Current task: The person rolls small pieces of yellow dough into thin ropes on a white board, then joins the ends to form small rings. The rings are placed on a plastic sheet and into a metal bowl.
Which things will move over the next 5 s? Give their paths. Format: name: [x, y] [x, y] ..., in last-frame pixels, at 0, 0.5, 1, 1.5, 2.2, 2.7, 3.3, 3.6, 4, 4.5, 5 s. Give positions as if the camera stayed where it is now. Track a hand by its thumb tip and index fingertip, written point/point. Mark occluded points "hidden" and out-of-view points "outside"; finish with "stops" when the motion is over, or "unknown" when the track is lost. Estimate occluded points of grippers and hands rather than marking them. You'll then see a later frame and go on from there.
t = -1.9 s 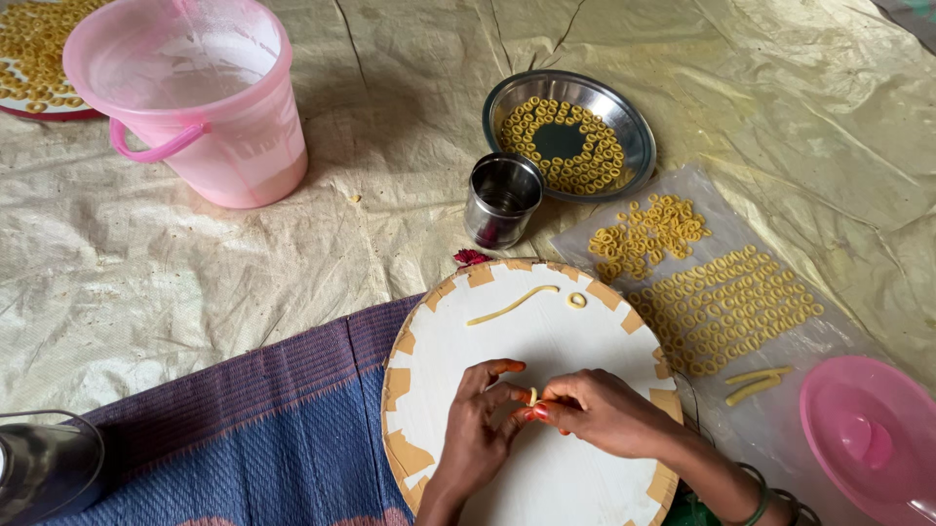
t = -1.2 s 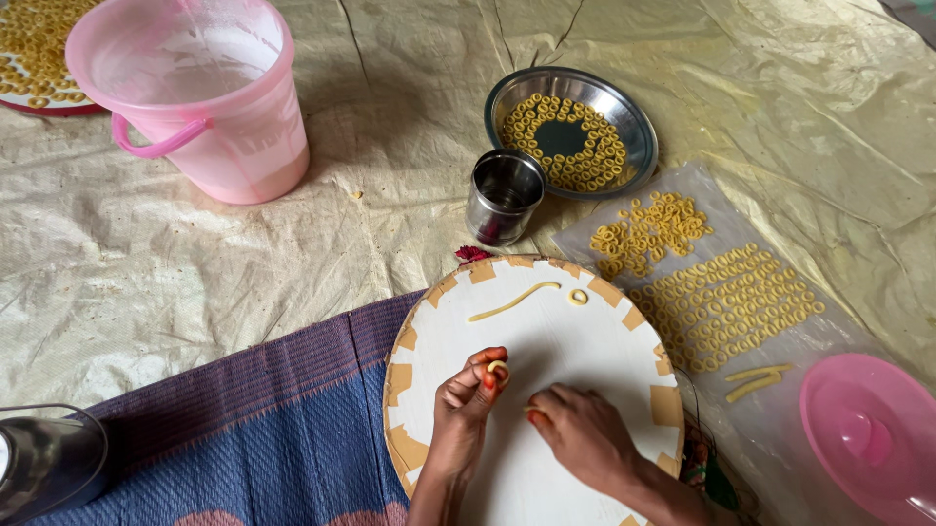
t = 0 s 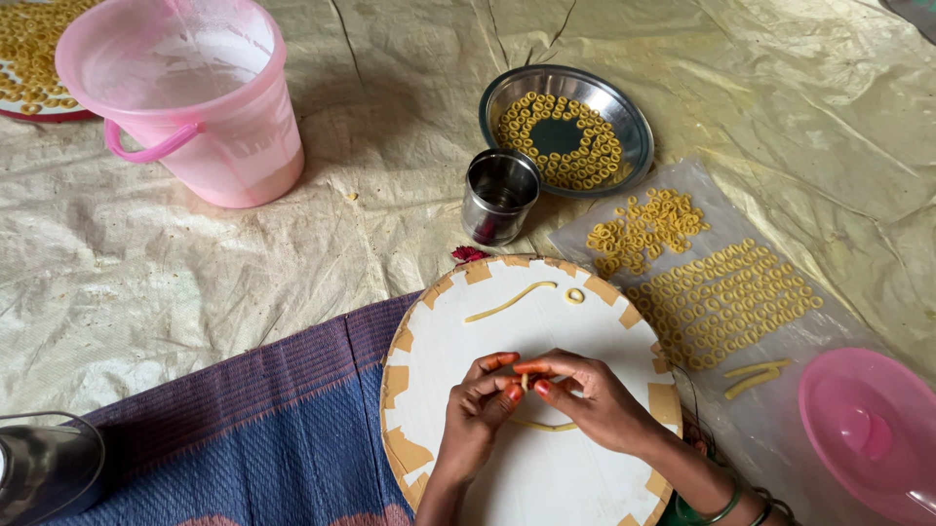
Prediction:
small yellow dough ring: [524, 381] [596, 301] stops
small yellow dough ring: hidden hidden hidden hidden hidden [513, 376] [530, 392] [532, 397] [499, 369] [485, 357] [491, 367]
short piece of yellow dough: [546, 425] [546, 425] [546, 425] [541, 402] [533, 372] [527, 401] [543, 409] [547, 404] [543, 405] [528, 416] [540, 437]
left hand: [521, 390]/[531, 388] [493, 373]/[497, 360] [481, 369]/[487, 356] [516, 393]/[534, 392] [506, 380]/[524, 379] [515, 388]/[522, 387] [530, 412]/[531, 394] [526, 407]/[524, 395] [500, 379]/[509, 374] [476, 372]/[490, 350] [496, 376]/[503, 376]
right hand: [535, 388]/[516, 373] [596, 306]/[593, 293] [548, 436]/[547, 409] [559, 404]/[555, 396] [545, 384]/[535, 373] [525, 414]/[520, 418] [537, 414]/[538, 425] [546, 410]/[548, 414] [542, 413]/[547, 428] [531, 421]/[529, 417] [537, 409]/[528, 393]

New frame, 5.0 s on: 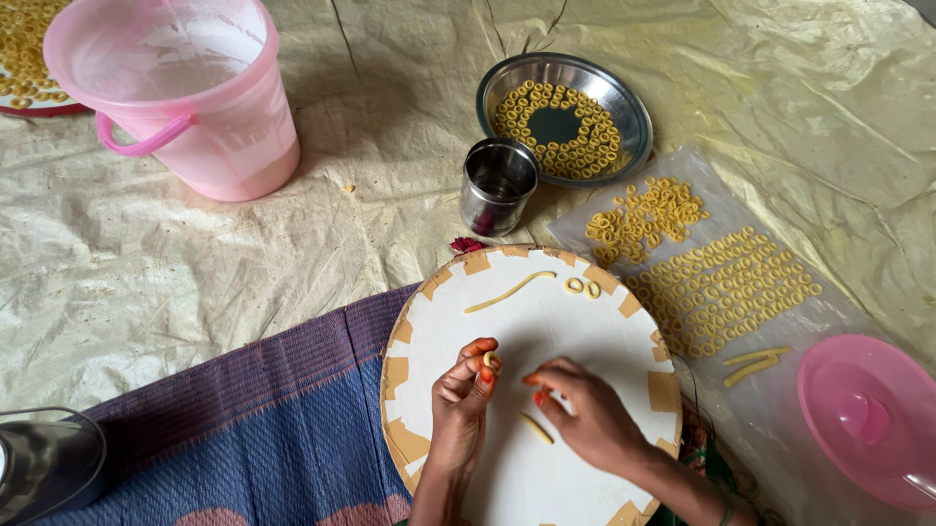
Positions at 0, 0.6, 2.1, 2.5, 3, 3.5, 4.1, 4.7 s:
small yellow dough ring: [490, 359] [509, 367] [612, 294] stops
short piece of yellow dough: [537, 427] [537, 427] [534, 421] [548, 386] hidden hidden hidden hidden
left hand: [494, 368]/[501, 368] [508, 371]/[517, 378] [505, 371]/[512, 356] [479, 358]/[480, 342] [450, 360]/[445, 342] stops
right hand: [536, 400]/[526, 384] [544, 370]/[528, 353] [538, 431]/[544, 418] [553, 364]/[547, 349] [487, 330]/[485, 278] [492, 334]/[487, 283] [494, 332]/[486, 280] [500, 341]/[490, 286]

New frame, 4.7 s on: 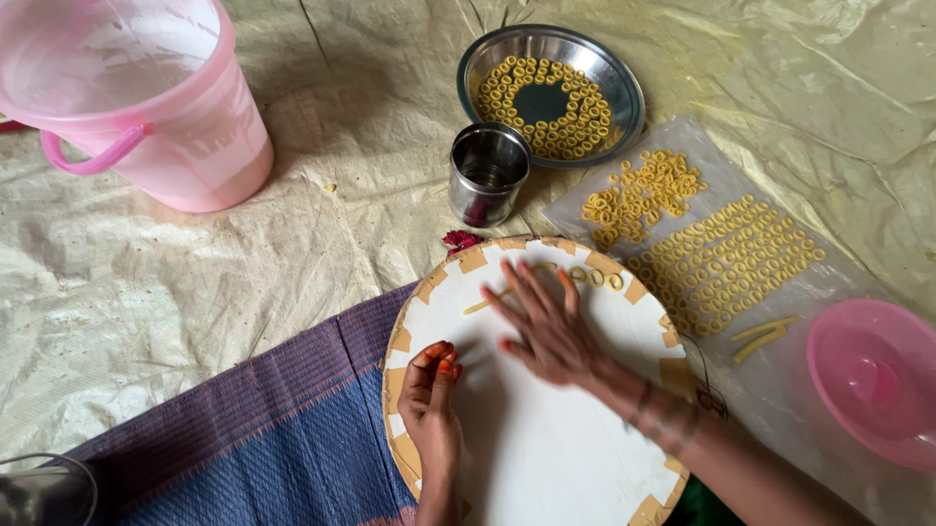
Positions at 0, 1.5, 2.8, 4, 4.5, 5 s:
short piece of yellow dough: hidden [545, 367] [532, 370] [500, 360] [544, 322] [579, 311]
left hand: [444, 363]/[443, 349] [529, 381]/[545, 378] [534, 383]/[533, 374] [500, 367]/[504, 349] [541, 334]/[539, 322] [618, 304]/[625, 298]
right hand: [498, 342]/[484, 284] [563, 374]/[551, 360] [576, 399]/[569, 372] [603, 409]/[597, 374] [609, 411]/[595, 378] [640, 417]/[623, 395]

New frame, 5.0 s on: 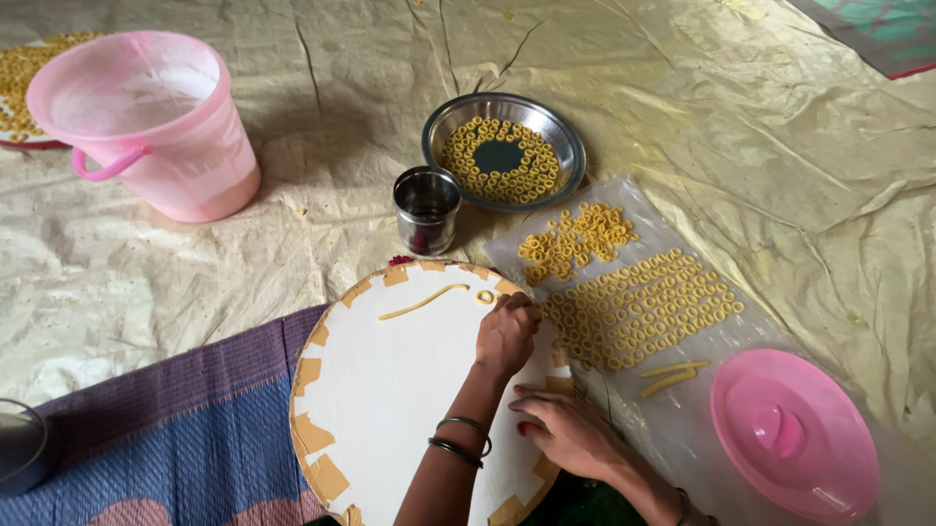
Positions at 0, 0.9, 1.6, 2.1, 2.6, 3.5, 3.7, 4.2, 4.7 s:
short piece of yellow dough: [490, 327] [550, 315] stops
long yellow dough rope: [424, 302] [448, 307] [442, 339] [436, 335] [445, 369] [454, 407] [454, 407] [422, 341] [439, 402]
left hand: [531, 326]/[539, 321] [465, 327]/[427, 284] [455, 378]/[422, 330] [451, 329]/[404, 288] [465, 419]/[420, 362] [484, 448]/[482, 409] [464, 392]/[462, 364] [439, 324]/[401, 283] [479, 431]/[438, 373]
right hand: [523, 428]/[516, 408] [492, 406]/[490, 364] [491, 402]/[494, 358] stops

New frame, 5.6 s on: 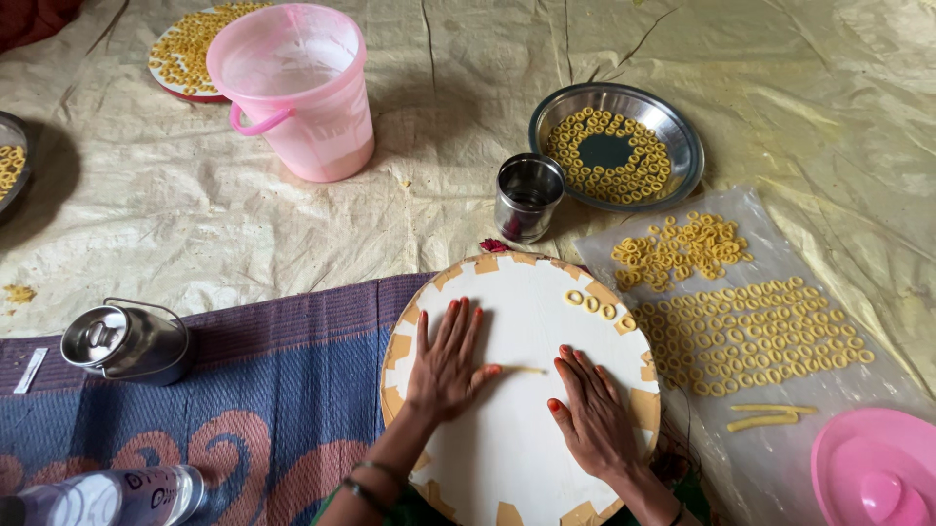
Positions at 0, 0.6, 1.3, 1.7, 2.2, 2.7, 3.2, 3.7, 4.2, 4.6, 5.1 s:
long yellow dough rope: [488, 370] [492, 340] [494, 351] [494, 343] [491, 358] [495, 356] [494, 349] [494, 369] [494, 342] [495, 353] [496, 390]
left hand: [501, 365]/[478, 306] [570, 340]/[538, 290] [507, 330]/[471, 284] [511, 331]/[485, 277] [516, 361]/[495, 302] [523, 365]/[509, 303] [518, 335]/[489, 279] [527, 386]/[510, 319] [527, 335]/[502, 279] [527, 326]/[503, 274] [477, 404]/[454, 330]
right hand: [553, 401]/[563, 357] [587, 386]/[583, 348] [585, 388]/[581, 347] [586, 386]/[580, 347] [584, 386]/[578, 347] [585, 385]/[580, 348] [585, 387]/[579, 348] [584, 388]/[580, 349] [583, 387]/[579, 350] [584, 388]/[578, 352] [573, 372]/[579, 344]

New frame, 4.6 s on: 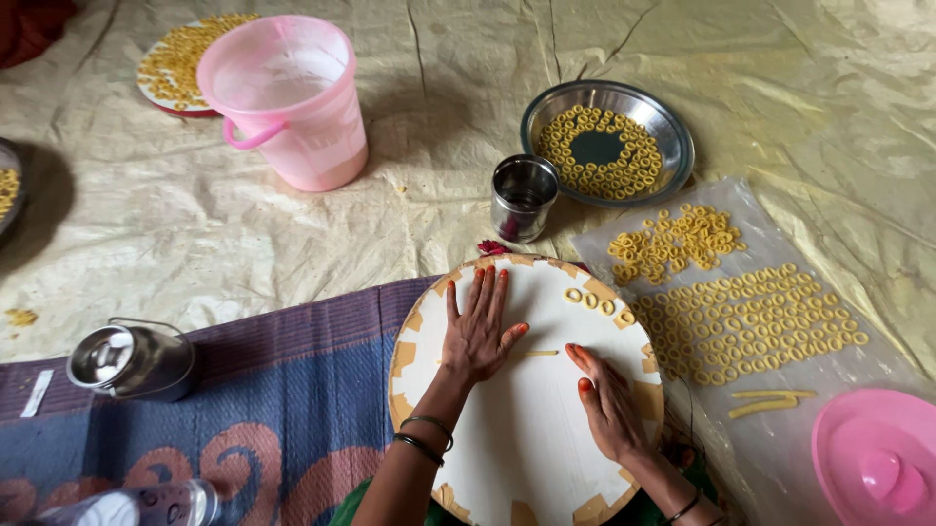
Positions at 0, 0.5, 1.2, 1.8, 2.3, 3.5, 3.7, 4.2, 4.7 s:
long yellow dough rope: [497, 354] [495, 355] [479, 358] [522, 339] [534, 311] [504, 316] [506, 313] [499, 327] [499, 339]
left hand: [525, 323]/[499, 273] [481, 402]/[454, 331] [464, 382]/[454, 339] [504, 365]/[510, 353] [494, 333]/[499, 340] [476, 322]/[495, 327] [473, 317]/[492, 316] [480, 318]/[493, 319] [483, 333]/[491, 318]
right hand: [585, 381]/[578, 346] [574, 366]/[578, 338] [506, 367]/[502, 347] [527, 335]/[523, 334] [541, 312]/[537, 317] [514, 324]/[510, 315] [518, 323]/[514, 313] [504, 336]/[505, 337] [497, 346]/[498, 353]

